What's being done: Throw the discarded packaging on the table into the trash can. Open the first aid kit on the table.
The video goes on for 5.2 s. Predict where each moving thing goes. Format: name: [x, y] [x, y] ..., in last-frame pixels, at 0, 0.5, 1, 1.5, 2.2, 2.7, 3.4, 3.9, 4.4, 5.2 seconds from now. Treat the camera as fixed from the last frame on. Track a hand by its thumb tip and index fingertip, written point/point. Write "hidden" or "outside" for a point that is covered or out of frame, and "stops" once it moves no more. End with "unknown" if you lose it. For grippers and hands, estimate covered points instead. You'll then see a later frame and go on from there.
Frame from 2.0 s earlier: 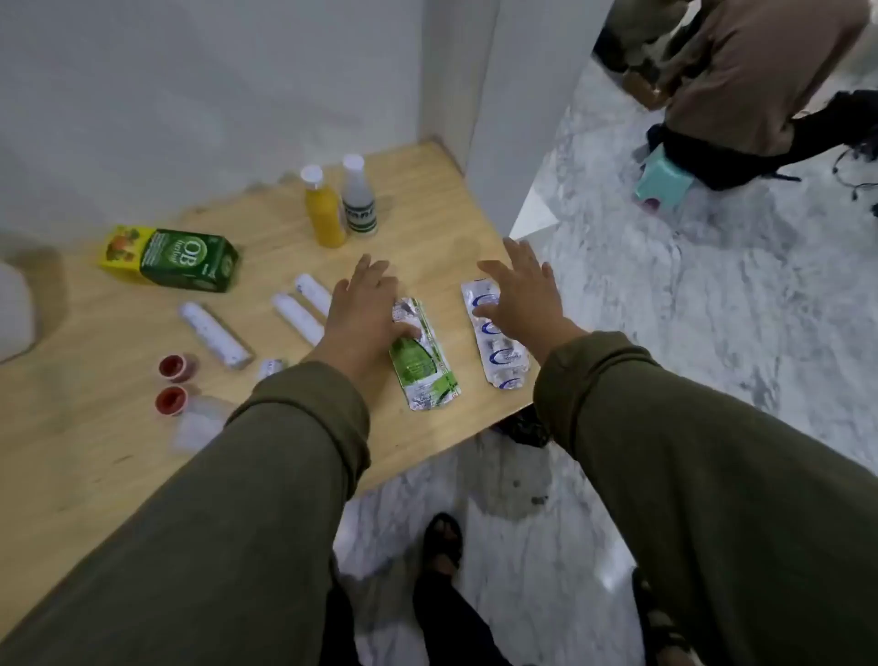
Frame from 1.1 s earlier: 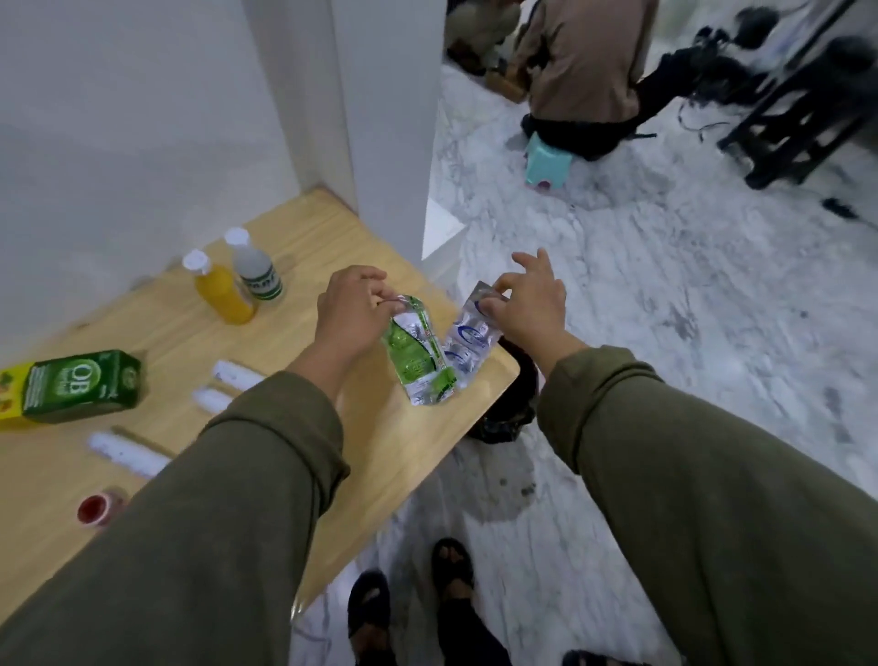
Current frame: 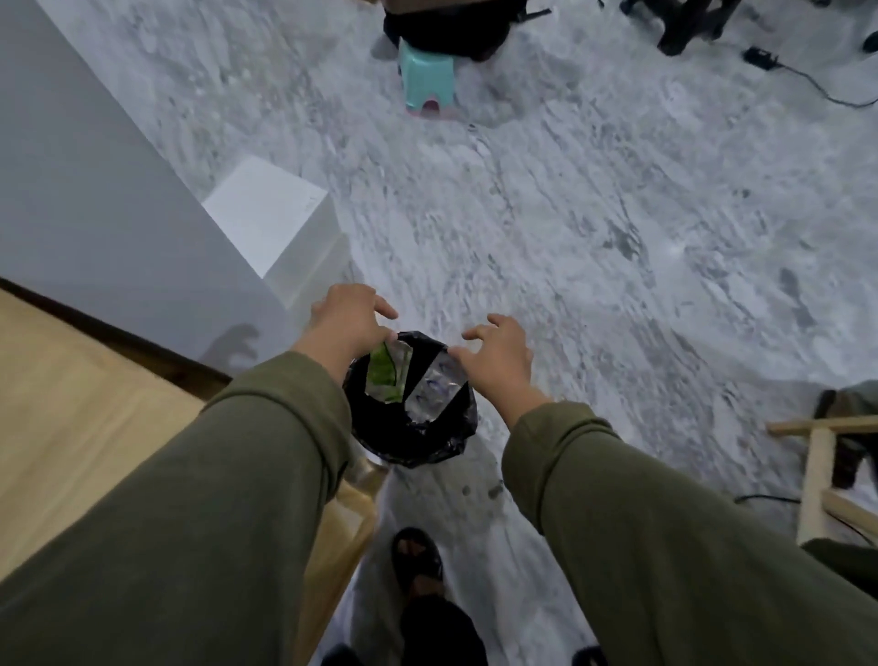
green and silver foil packet: [388, 371] [371, 438] hidden hidden hidden hidden hidden hidden hidden hidden
silver and blue medicine strip: [435, 389] [399, 441] hidden hidden hidden hidden hidden hidden hidden hidden
left hand: [397, 329]/[393, 309] [359, 313]/[321, 212] outside unknown
right hand: [449, 342]/[464, 331] [403, 292]/[430, 234] outside unknown

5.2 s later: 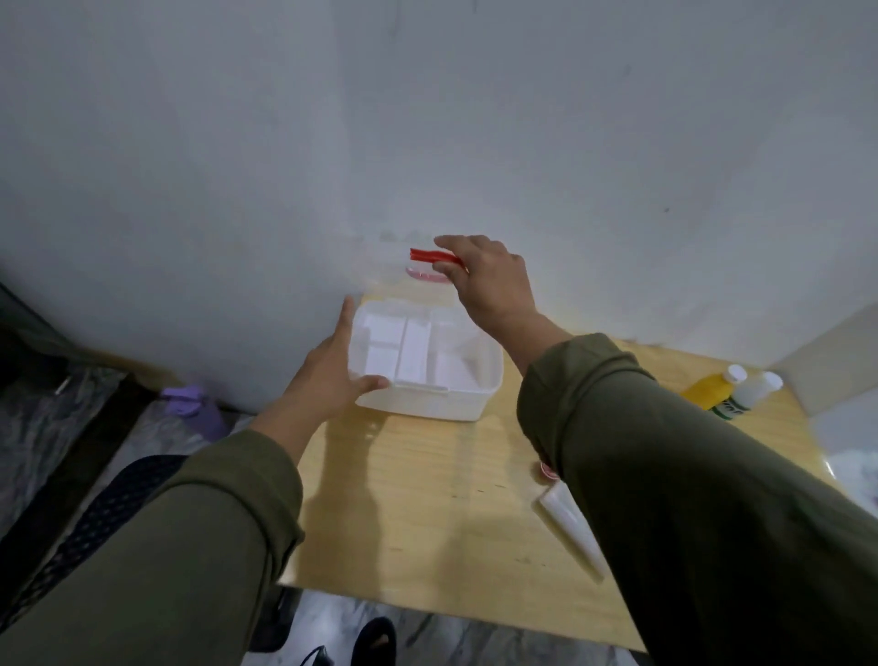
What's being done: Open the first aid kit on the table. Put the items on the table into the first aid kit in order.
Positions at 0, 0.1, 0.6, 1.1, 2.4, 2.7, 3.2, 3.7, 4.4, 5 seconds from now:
green and yellow OB Herbal box: [576, 363] [576, 363] [576, 363] [576, 363] [576, 363] [576, 363] [576, 363] [573, 361] [596, 326] [509, 316]
left hand: [390, 377]/[344, 292] [384, 367]/[344, 290] [380, 371]/[353, 289] [380, 371]/[353, 289] [646, 438]/[622, 342] [638, 445]/[620, 350] [592, 438]/[579, 357] [569, 388]/[535, 319] [591, 338]/[562, 296] [481, 349]/[457, 285]
right hand: [440, 258]/[439, 238] [441, 238]/[444, 227] [450, 212]/[461, 206] [457, 225]/[462, 198] [724, 422]/[749, 365] [715, 435]/[742, 382] [642, 427]/[664, 376] [592, 392]/[617, 349] [614, 361]/[636, 319] [533, 358]/[559, 301]

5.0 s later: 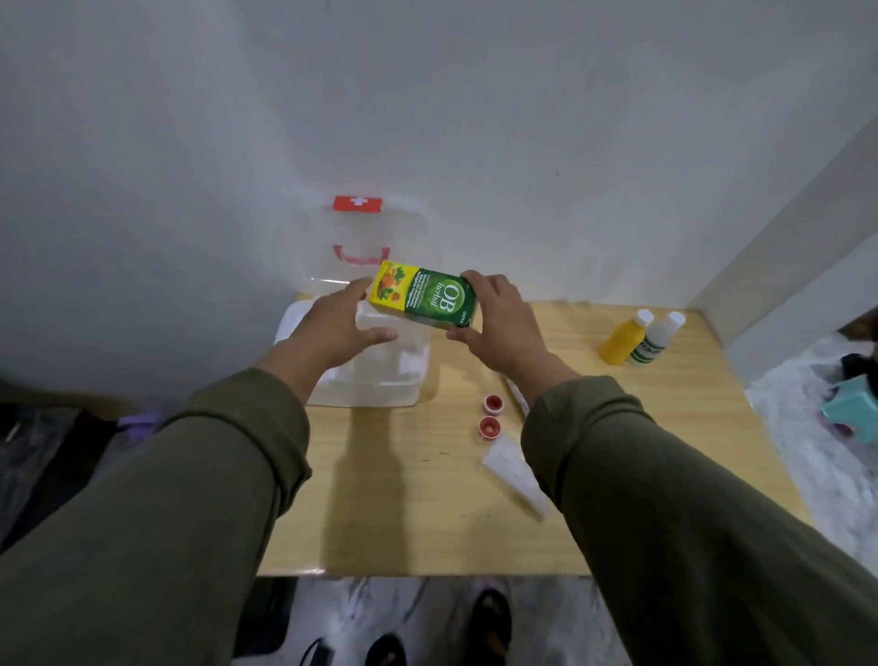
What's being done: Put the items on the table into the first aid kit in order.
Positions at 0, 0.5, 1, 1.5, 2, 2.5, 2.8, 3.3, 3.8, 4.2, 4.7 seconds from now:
green and yellow OB Herbal box: [421, 295] [398, 323] [386, 333] [383, 353] [365, 352] stops
left hand: [398, 330]/[369, 273] [359, 389]/[302, 311] [355, 374]/[290, 311] [354, 375]/[291, 312] [356, 376]/[293, 312] [356, 378]/[295, 311] [356, 380]/[295, 311] [355, 379]/[296, 311] [362, 355]/[313, 293] [462, 386]/[434, 308] [509, 491]/[510, 413]
right hand: [447, 331]/[465, 275] [423, 341]/[434, 281] [395, 349]/[401, 298] [387, 361]/[403, 311] [361, 300]/[375, 266] [371, 297]/[376, 277] [387, 295]/[387, 285] [397, 295]/[393, 288] [385, 299]/[393, 269] [498, 362]/[508, 320] [536, 500]/[558, 445]

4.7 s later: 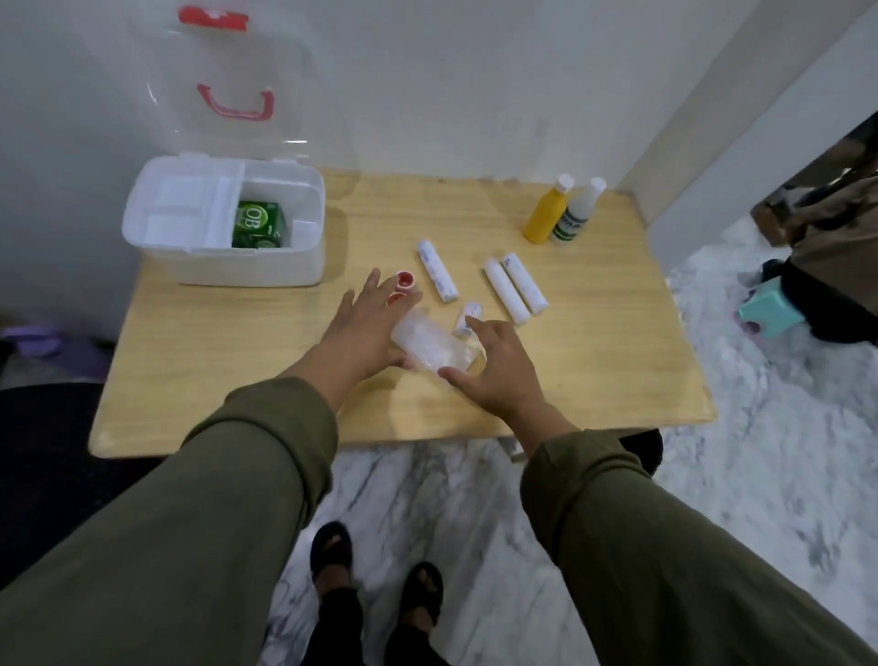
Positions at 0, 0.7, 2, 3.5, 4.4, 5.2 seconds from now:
translucent plastic pack: [432, 343] [436, 358] [287, 218] [267, 239] [271, 250] [269, 250]
left hand: [415, 363]/[418, 286] [410, 362]/[426, 320] [232, 238]/[188, 158] [217, 250]/[145, 171] stops
right hand: [441, 368]/[467, 317] [454, 389]/[467, 342] [294, 237]/[315, 186] [258, 149]/[255, 187] [253, 150]/[252, 184] [248, 153]/[253, 191]

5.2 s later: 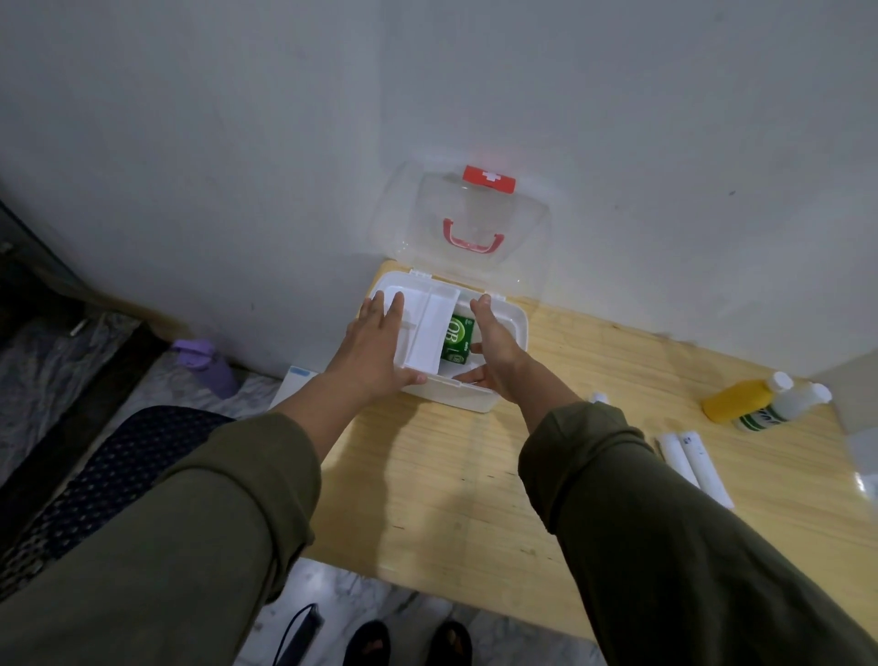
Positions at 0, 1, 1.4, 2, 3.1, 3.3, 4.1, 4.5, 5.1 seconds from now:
yellow bottle with white cap: [742, 398] [742, 398] [742, 398] [742, 398] [746, 403] [750, 396] [685, 319] [561, 288] [501, 277]
white bottle with green label: [781, 408] [781, 408] [781, 408] [781, 408] [787, 421] [802, 422] [734, 350] [623, 311] [519, 314]
left hand: [426, 373]/[393, 286] [676, 385]/[657, 273] [768, 429]/[744, 325] [770, 440]/[802, 360] [753, 404]/[788, 369] [761, 397]/[799, 351] [707, 313]/[731, 272] [569, 269]/[586, 240] [503, 259]/[517, 240]
right hand: [484, 295]/[463, 317] [764, 368]/[796, 328] [847, 432]/[876, 385] [812, 427]/[848, 376] [817, 406]/[816, 379] [834, 401]/[832, 374] [776, 315]/[771, 290] [654, 271]/[658, 245] [536, 286]/[542, 268]

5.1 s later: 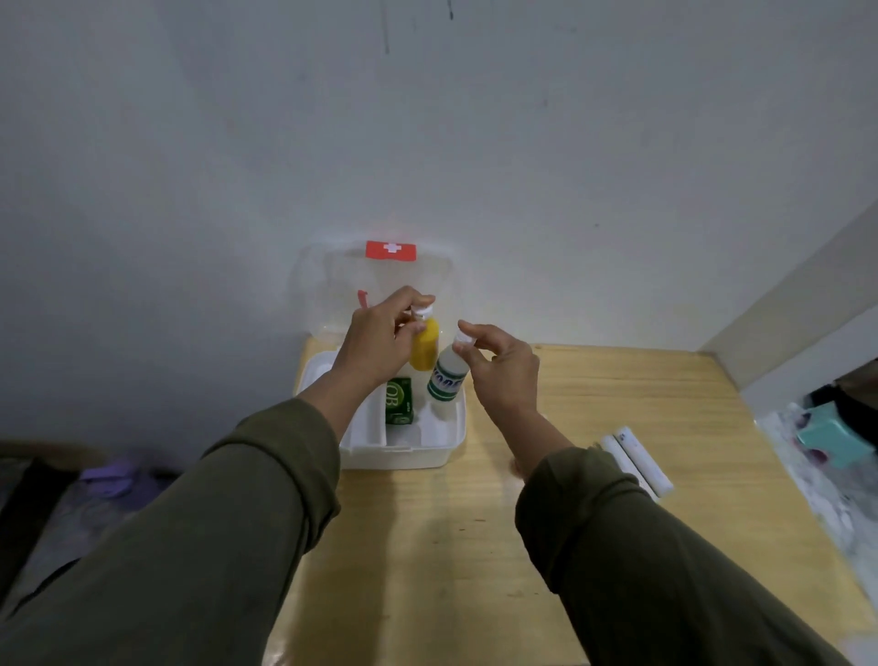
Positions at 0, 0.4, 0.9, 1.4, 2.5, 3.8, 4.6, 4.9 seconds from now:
yellow bottle with white cap: [424, 339] [432, 344] [425, 378] [425, 390] [427, 377] [427, 377] [427, 377] hidden
white bottle with green label: [449, 369] [449, 380] [443, 399] stops
white wrapped gauze roll: [624, 464] [624, 464] [624, 464] [624, 464] hidden [630, 473] [582, 385] [484, 372]
white wrapped gauze roll: [645, 460] [645, 460] [645, 460] [645, 460] hidden [645, 465] [629, 398] [546, 389]
left hand: [421, 325]/[430, 305] [429, 330]/[440, 307] [424, 363]/[436, 344] [421, 376]/[434, 361] [544, 370]/[555, 322] [635, 463]/[616, 444] [582, 378]/[589, 341] [486, 365]/[493, 323]
right hand: [458, 343]/[459, 325] [456, 355]/[458, 337] [449, 375]/[448, 358] [441, 393]/[441, 368] [593, 410]/[614, 359] [630, 455]/[618, 422] [617, 390]/[618, 351] [536, 382]/[546, 339]

